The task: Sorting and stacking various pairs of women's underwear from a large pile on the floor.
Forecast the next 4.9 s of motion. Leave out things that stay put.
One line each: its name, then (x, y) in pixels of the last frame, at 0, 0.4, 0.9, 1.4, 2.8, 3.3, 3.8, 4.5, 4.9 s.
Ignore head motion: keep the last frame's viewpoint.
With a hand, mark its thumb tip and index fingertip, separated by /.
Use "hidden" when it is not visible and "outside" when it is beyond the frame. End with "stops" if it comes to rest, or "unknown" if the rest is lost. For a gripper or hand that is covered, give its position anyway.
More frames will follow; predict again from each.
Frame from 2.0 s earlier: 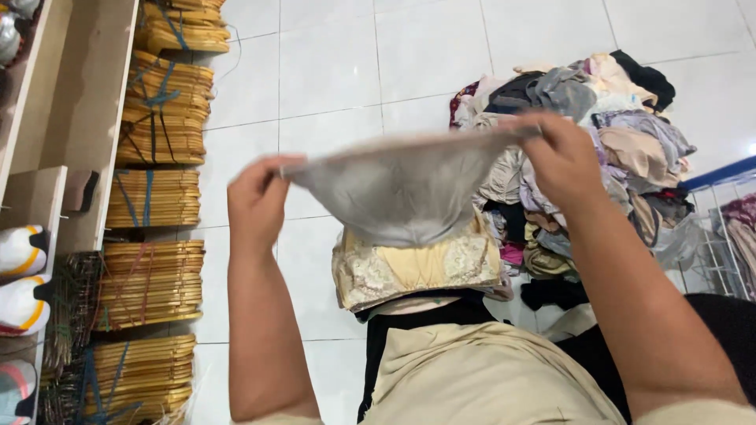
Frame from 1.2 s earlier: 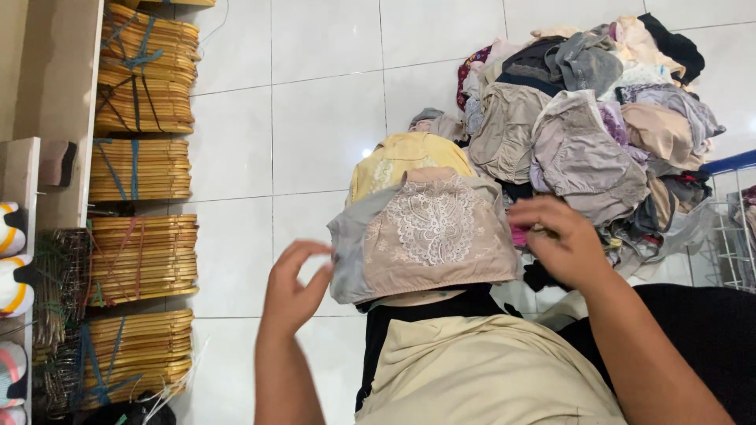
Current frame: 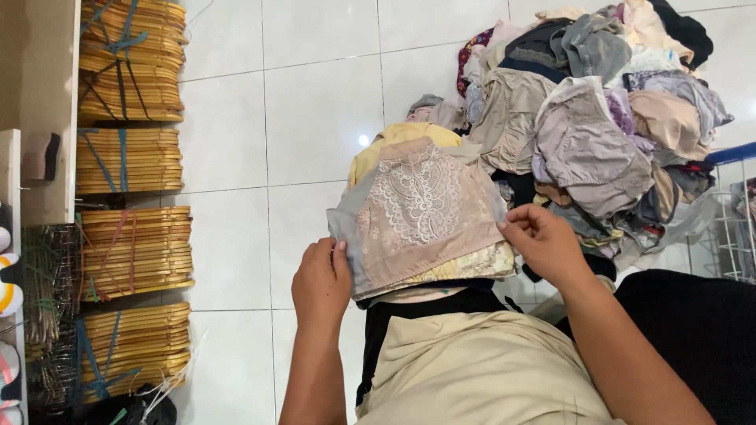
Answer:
beige and gray lace underwear: (419, 218) (423, 221) (431, 223) (446, 217) (587, 195) stops
pale mauve underwear: (588, 148) (588, 148) (588, 148) (588, 148) (628, 140) outside (660, 217) (725, 223) (708, 208)
left hand: (339, 244)/(337, 247) (342, 243)/(336, 249) (348, 237)/(322, 216) (459, 250)/(434, 193) (488, 255)/(481, 212) (594, 218)/(618, 187) (565, 186)/(571, 186) (551, 179)/(539, 172) (541, 178)/(534, 181)
right hand: (504, 226)/(505, 224) (521, 228)/(524, 216) (515, 263)/(518, 250) (481, 272)/(485, 224) (665, 159)/(672, 163) (604, 233)/(622, 202) (589, 235)/(588, 221) (688, 235)/(675, 227) (682, 223)/(686, 217)

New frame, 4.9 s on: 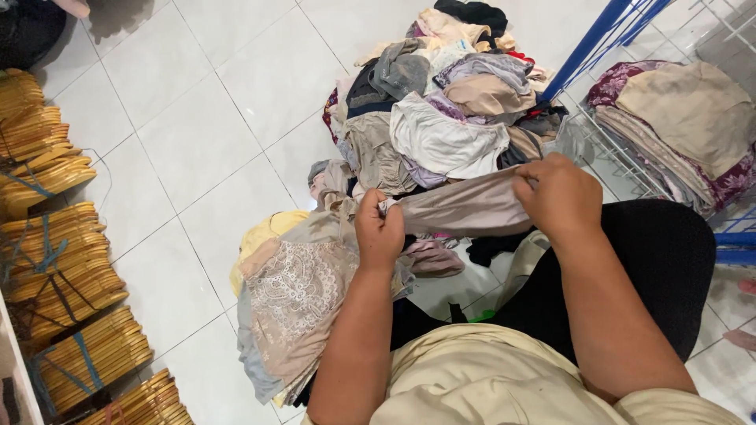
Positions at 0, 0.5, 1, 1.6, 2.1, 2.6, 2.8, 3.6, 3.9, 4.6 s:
pale mauve underwear: (461, 205) (456, 199) (474, 187) (398, 213) (296, 298) (281, 305) (285, 298) (283, 302) (313, 286) (322, 284)
stack of assorted underwear: (299, 305) (299, 305) (299, 305) (299, 305) (299, 305) (299, 305) (299, 305) (301, 296) (325, 281) (337, 280)
left hand: (393, 205)/(388, 212) (382, 217)/(378, 176) (367, 211)/(377, 188) (282, 231)/(285, 202) (271, 388)/(268, 378) (300, 378)/(260, 375) (349, 367)/(300, 333) (270, 362)/(253, 334) (298, 331)/(267, 314) (297, 352)/(311, 333)
right hand: (518, 182)/(519, 174) (541, 203)/(522, 167) (583, 161)/(571, 158) (515, 153)/(506, 152) (418, 272)/(406, 273) (408, 287)/(389, 266) (397, 323)/(364, 287) (373, 279)/(366, 243) (389, 271)/(390, 229) (407, 265)/(396, 266)

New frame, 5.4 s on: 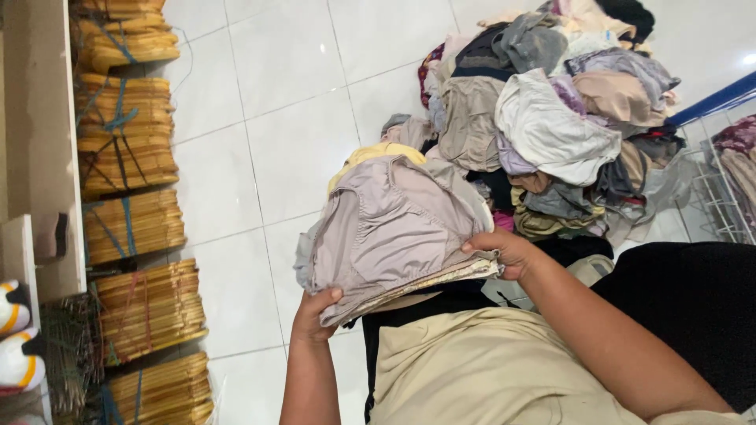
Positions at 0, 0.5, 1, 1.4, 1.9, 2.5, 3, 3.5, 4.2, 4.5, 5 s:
pale mauve underwear: (390, 229) (496, 189) outside outside outside outside outside outside outside outside outside
stack of assorted underwear: (393, 236) (484, 204) (744, 220) outside outside outside outside outside outside outside outside
left hand: (336, 293)/(337, 257) (420, 231)/(415, 179) (673, 173)/(680, 148) (736, 178)/(721, 171) outside outside (747, 165)/(754, 162) (707, 175)/(727, 143) (652, 223)/(666, 187) (581, 235)/(591, 213) (597, 232)/(610, 216)
right hand: (468, 248)/(450, 237) (581, 234)/(565, 213) outside outside outside outside outside outside outside (749, 159)/outside (733, 149)/outside

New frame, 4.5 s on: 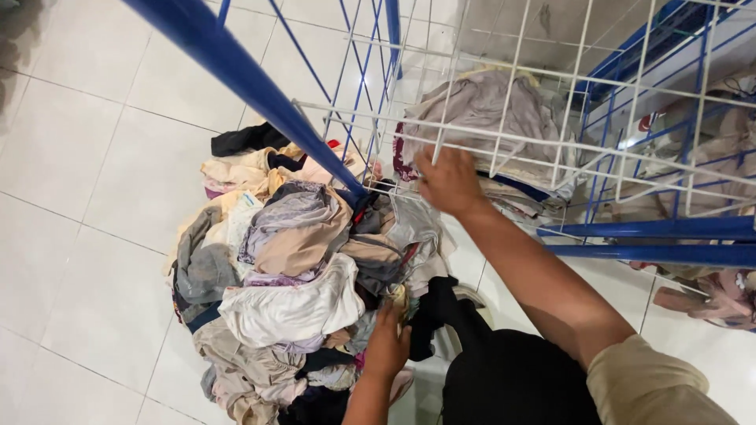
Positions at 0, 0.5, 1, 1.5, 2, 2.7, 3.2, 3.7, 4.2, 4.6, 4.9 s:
pale mauve underwear: (490, 120) (487, 118) (485, 108) (471, 122) stops
stack of assorted underwear: (490, 136) (487, 132) (480, 124) (470, 144) stops
white underwear: (293, 309) (293, 309) (293, 309) (293, 309) (293, 309) (313, 256) (271, 303) outside outside outside outside
left hand: (408, 331)/(397, 304) (409, 332)/(404, 307) (410, 332)/(403, 309) (413, 350)/(404, 330) outside/(288, 422) outside/(284, 418) outside/(273, 404) outside outside outside outside
right hand: (422, 187)/(417, 157) (412, 173)/(413, 132) (508, 187)/(508, 145) (490, 250)/(489, 224) (428, 281)/(406, 240) (351, 232)/(351, 226) (304, 269)/(303, 263) outside outside (315, 402)/(314, 406) outside

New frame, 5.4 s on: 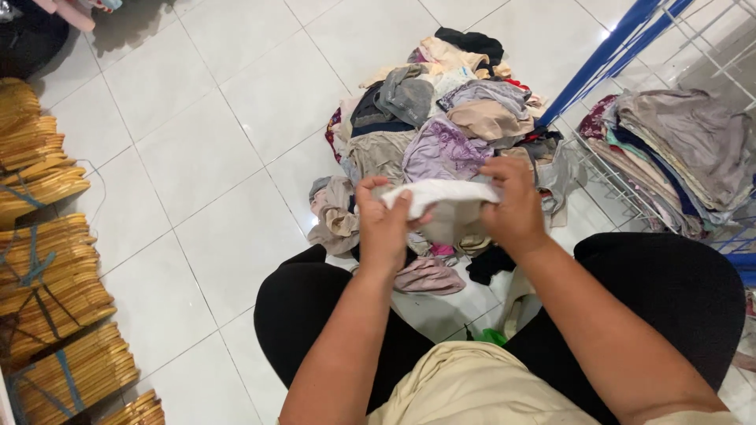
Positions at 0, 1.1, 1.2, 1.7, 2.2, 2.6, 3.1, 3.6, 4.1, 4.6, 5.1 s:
white underwear: (442, 203) (313, 310) (317, 308) (312, 321) (321, 310) stops
lilac underwear with purple lace: (445, 152) (445, 152) (445, 152) (445, 152) (445, 152) (442, 161) (434, 156) (425, 262) (440, 283) (440, 261) (432, 294)
left hand: (408, 193)/(387, 184) (293, 392)/(272, 369) (308, 397)/(292, 375) (300, 367)/(269, 350) (377, 315)/(337, 283) (398, 333)/(389, 315) (397, 325)/(387, 309) (441, 271)/(423, 236) (386, 238)/(400, 234) (398, 242)/(402, 241) (444, 280)/(440, 245)
right hand: (488, 192)/(488, 166) (400, 308)/(392, 302) (407, 315)/(399, 309) (422, 306)/(408, 300) (430, 287)/(425, 279) (476, 183)/(479, 167) (462, 141)/(458, 137) (451, 250)/(434, 221) (463, 240)/(450, 229) (493, 242)/(481, 218) (435, 255)/(428, 241)

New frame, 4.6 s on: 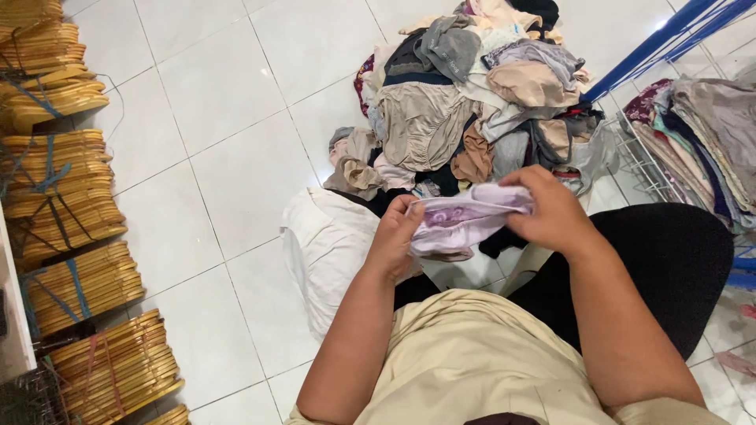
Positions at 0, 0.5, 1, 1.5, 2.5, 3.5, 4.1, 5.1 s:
lilac underwear with purple lace: (464, 220) (452, 252) (455, 224) (470, 207) (500, 217) (495, 207) (303, 277) (313, 268)
left hand: (415, 202)/(419, 203) (458, 246)/(459, 211) (460, 246)/(450, 215) (396, 199)/(403, 192) (403, 221)/(405, 216) (402, 212)/(409, 191) (299, 332)/(296, 322) (317, 347)/(318, 331)
right hand: (515, 214)/(506, 188) (452, 221)/(447, 205) (472, 223)/(455, 213) (529, 183)/(523, 169) (581, 221)/(562, 208) (576, 180)/(563, 168) (415, 253)/(401, 248) (432, 276)/(415, 268)

